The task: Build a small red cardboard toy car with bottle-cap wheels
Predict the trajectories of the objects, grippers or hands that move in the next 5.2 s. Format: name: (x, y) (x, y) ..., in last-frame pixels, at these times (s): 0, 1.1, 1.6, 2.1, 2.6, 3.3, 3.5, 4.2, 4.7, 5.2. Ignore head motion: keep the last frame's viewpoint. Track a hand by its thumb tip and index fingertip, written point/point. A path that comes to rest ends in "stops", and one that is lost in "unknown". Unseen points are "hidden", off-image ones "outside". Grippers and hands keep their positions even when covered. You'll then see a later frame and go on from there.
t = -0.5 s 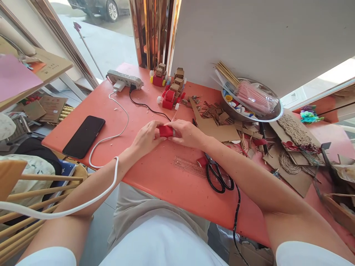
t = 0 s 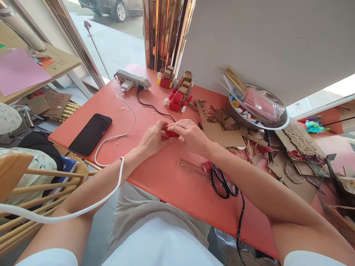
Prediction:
red cardboard toy car with white wheels: (171, 133) (174, 135) (179, 132) (199, 139) (208, 143) (207, 138) (201, 131) (209, 138) (210, 139) (221, 127)
left hand: (171, 139)/(167, 128) (167, 140)/(167, 127) (173, 139)/(167, 123) (194, 144)/(186, 124) (203, 147)/(198, 127) (209, 144)/(194, 123) (198, 132)/(188, 113) (203, 139)/(192, 106) (213, 145)/(195, 117) (230, 136)/(201, 99)
right hand: (168, 137)/(162, 134) (169, 140)/(164, 130) (177, 140)/(169, 121) (192, 143)/(191, 121) (203, 148)/(204, 125) (195, 139)/(205, 122) (191, 134)/(212, 110) (201, 143)/(222, 126) (201, 144)/(219, 127) (211, 132)/(228, 113)

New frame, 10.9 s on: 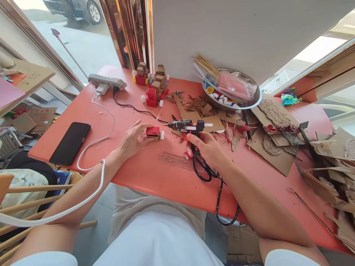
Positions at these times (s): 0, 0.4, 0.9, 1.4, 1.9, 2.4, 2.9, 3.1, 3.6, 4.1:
black hot glue gun: (189, 129) (184, 135) (183, 129) (185, 130) (184, 130) stops
right hand: (181, 131)/(185, 144) (175, 140)/(178, 149) (172, 132)/(173, 141) (174, 132)/(178, 144) (175, 130)/(176, 146) (175, 131)/(176, 145) (175, 130)/(175, 145) (174, 131)/(176, 146) (174, 131)/(176, 146) (172, 133)/(176, 148)

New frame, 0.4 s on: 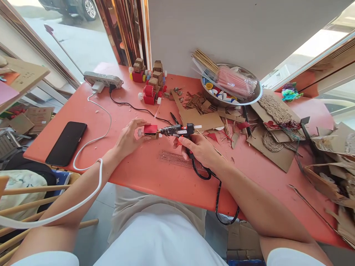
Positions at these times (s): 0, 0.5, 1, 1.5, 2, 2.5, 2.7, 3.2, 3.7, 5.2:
left hand: (149, 135)/(145, 123) (148, 135)/(146, 120) (151, 135)/(152, 127) (152, 136)/(152, 127) (152, 135)/(153, 127) (151, 135)/(152, 127) (151, 135)/(152, 128) (151, 136)/(152, 127) (150, 135)/(150, 125) (152, 136)/(149, 121)
right hand: (172, 138)/(176, 147) (170, 130)/(171, 139) (172, 130)/(176, 142) (173, 128)/(174, 144) (172, 129)/(174, 144) (172, 128)/(173, 144) (172, 129)/(174, 144) (172, 129)/(175, 144) (170, 131)/(175, 146) (171, 139)/(178, 152)

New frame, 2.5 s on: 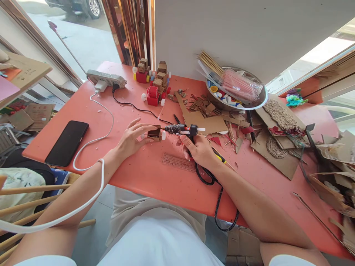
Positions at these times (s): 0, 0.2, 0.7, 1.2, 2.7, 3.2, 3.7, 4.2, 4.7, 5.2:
black hot glue gun: (186, 132) (186, 131) (186, 133) (186, 134) (184, 140) (164, 135) (163, 135) (159, 137) (160, 140) (164, 141)
left hand: (153, 137)/(154, 129) (153, 137)/(155, 130) (153, 138)/(155, 129) (153, 137)/(153, 126) (154, 138)/(152, 122) stops
right hand: (177, 132)/(176, 147) (177, 132)/(177, 147) (177, 132)/(178, 147) (175, 135)/(178, 149) (175, 143)/(181, 155) (158, 135)/(172, 148) (158, 136)/(157, 137) (155, 136)/(170, 149) (156, 140)/(173, 152) (158, 143)/(164, 149)

